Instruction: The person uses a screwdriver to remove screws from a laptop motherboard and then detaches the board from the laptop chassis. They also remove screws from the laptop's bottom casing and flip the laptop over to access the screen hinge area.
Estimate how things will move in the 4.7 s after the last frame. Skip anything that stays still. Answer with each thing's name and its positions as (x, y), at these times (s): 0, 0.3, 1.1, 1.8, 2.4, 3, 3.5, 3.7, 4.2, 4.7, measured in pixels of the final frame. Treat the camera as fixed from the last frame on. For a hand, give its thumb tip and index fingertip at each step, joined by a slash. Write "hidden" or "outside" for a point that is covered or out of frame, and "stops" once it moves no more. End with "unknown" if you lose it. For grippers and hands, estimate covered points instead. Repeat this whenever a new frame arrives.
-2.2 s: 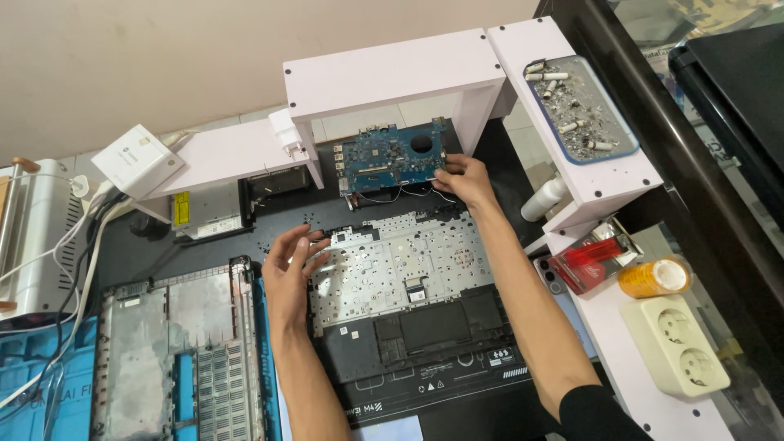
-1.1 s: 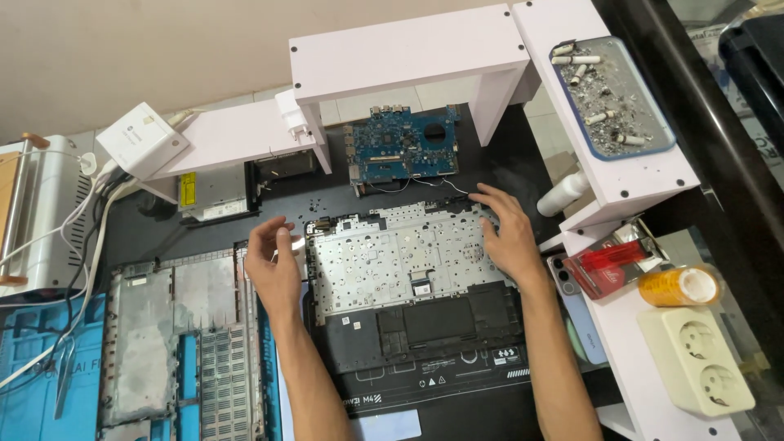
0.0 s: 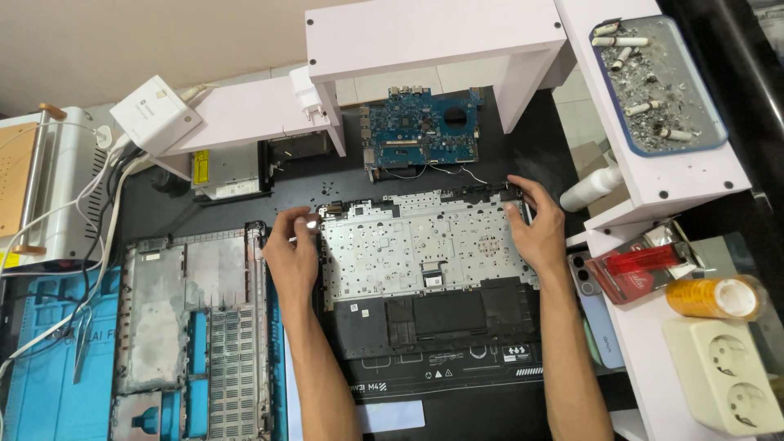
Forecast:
black screwdriver with blue cap: hidden hidden (299, 333) (422, 201) (486, 175) (492, 178) hidden hidden hidden hidden
left hand: (299, 219)/(307, 209) (290, 228)/(296, 217) (297, 314)/(285, 321) (410, 206)/(399, 207) (475, 171)/(472, 172) (479, 171)/(477, 173) (502, 170)/(510, 168) (509, 168)/(517, 164) (502, 171)/(522, 145) (506, 176)/(519, 161)

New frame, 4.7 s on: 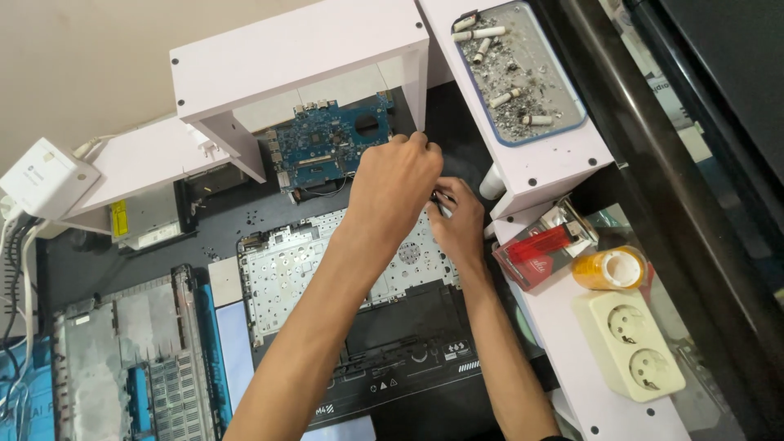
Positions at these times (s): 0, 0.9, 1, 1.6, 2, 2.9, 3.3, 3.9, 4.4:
black screwdriver with blue cap: hidden hidden hidden hidden hidden (417, 191) (376, 181) (348, 201) (206, 236)
left hand: (410, 183)/(417, 166) (410, 169)/(415, 157) (410, 166)/(413, 161) (428, 163)/(427, 152) (423, 165)/(424, 157) (410, 168)/(404, 158) (383, 169)/(367, 168) (335, 194)/(325, 201) (183, 241)/(183, 244)
right hand: (428, 203)/(433, 182) (428, 205)/(433, 182) (429, 205)/(433, 183) (426, 202)/(436, 186) (427, 204)/(435, 188) (429, 205)/(431, 188) (426, 206)/(428, 191) (423, 206)/(424, 199) (415, 213)/(421, 207)

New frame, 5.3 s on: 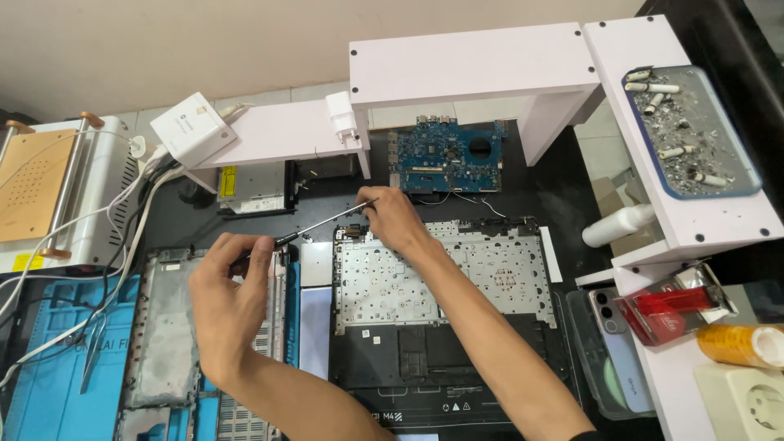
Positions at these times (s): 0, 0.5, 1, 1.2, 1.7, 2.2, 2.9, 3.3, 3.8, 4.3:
black screwdriver with blue cap: (292, 238) (295, 234) (401, 217) (467, 195) (517, 200) (536, 208) (580, 193) (578, 194) (569, 198) (576, 195)
left hand: (269, 239)/(262, 245) (274, 234)/(269, 237) (389, 208)/(374, 201) (457, 191)/(446, 186) (515, 191)/(507, 193) (533, 197)/(530, 193) (594, 175)/(583, 184) (581, 162)/(581, 185) (576, 175)/(570, 180) (576, 179)/(584, 182)
right hand: (367, 209)/(361, 204) (379, 212)/(368, 200) (521, 236)/(526, 205) (523, 237)/(527, 209) (528, 235)/(536, 207) stops

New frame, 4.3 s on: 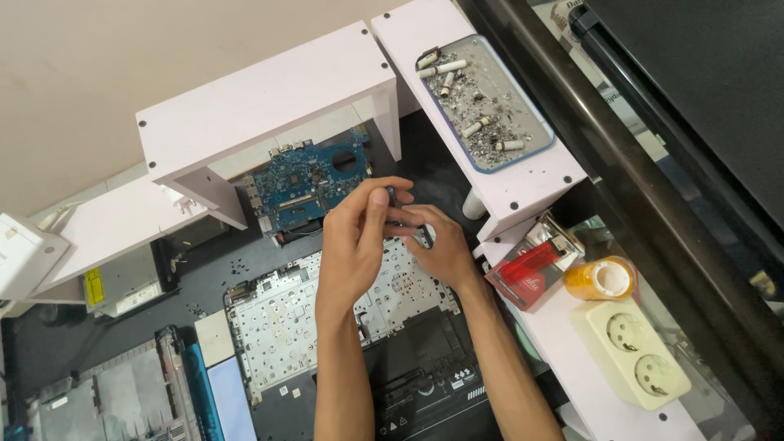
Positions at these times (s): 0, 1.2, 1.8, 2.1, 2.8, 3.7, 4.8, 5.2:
black screwdriver with blue cap: (396, 205) (431, 310) (390, 308) (384, 294) (363, 220) (366, 206) (389, 213) (390, 216)
left hand: (388, 190)/(404, 187) (401, 213)/(400, 202) (398, 312)/(372, 315) (383, 307)/(372, 310) (358, 226)/(348, 218) (370, 197)/(367, 197) (371, 219)/(392, 170) (382, 213)/(395, 172)

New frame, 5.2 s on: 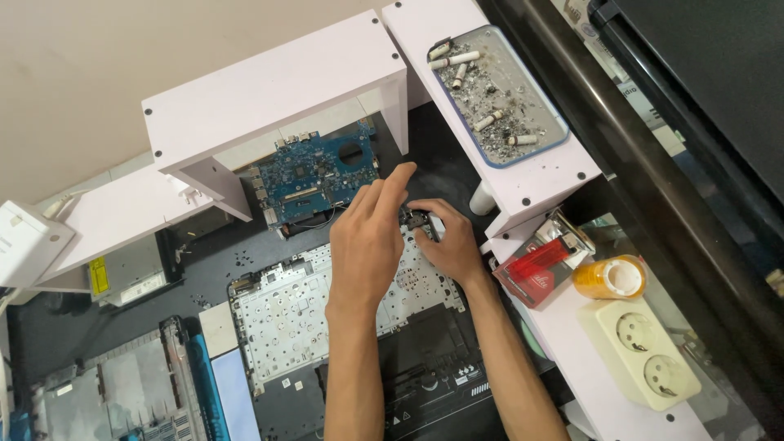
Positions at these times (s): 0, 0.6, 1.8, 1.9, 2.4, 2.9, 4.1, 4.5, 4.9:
black screwdriver with blue cap: (402, 208) (393, 209) (391, 204) (392, 205) (391, 205) (367, 207) (40, 351) (48, 332) (220, 243)
left hand: (393, 205)/(407, 164) (399, 197)/(405, 194) (398, 194)/(399, 190) (389, 193)/(401, 187) (388, 191)/(392, 193) (351, 187)/(371, 188) outside outside/(23, 338) (215, 236)/(257, 224)
right hand: (419, 231)/(413, 204) (420, 230)/(415, 205) (418, 230)/(416, 206) (419, 230)/(417, 206) (419, 230)/(416, 206) (412, 231)/(414, 215) (247, 266)/(246, 260) (295, 259)/(289, 247) (409, 235)/(408, 204)

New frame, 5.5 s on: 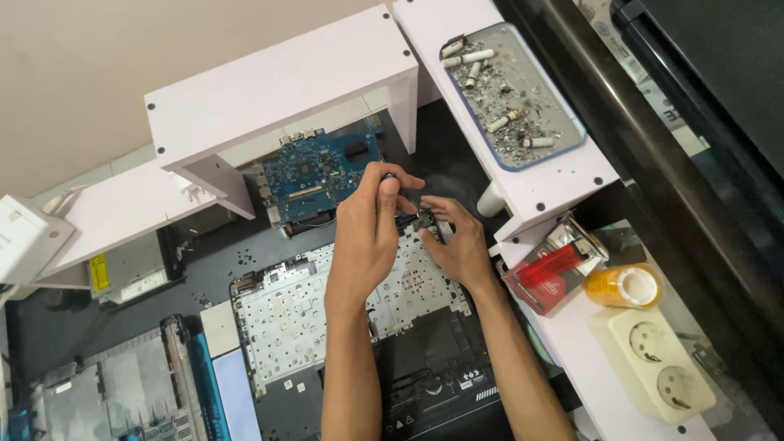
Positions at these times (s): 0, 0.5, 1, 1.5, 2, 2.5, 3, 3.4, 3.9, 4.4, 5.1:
black screwdriver with blue cap: (399, 195) (425, 192) (422, 201) (417, 200) (425, 199) (420, 201) (412, 192) (412, 194) (417, 197) (415, 196) (407, 198)
left hand: (395, 174)/(406, 182) (434, 183)/(428, 185) (416, 183)/(420, 158) (431, 191)/(425, 186) (431, 191)/(438, 186) (414, 180)/(428, 177) (400, 178)/(422, 173) (397, 180)/(422, 180) (405, 185)/(421, 182) (401, 184)/(423, 180) (401, 184)/(410, 179)

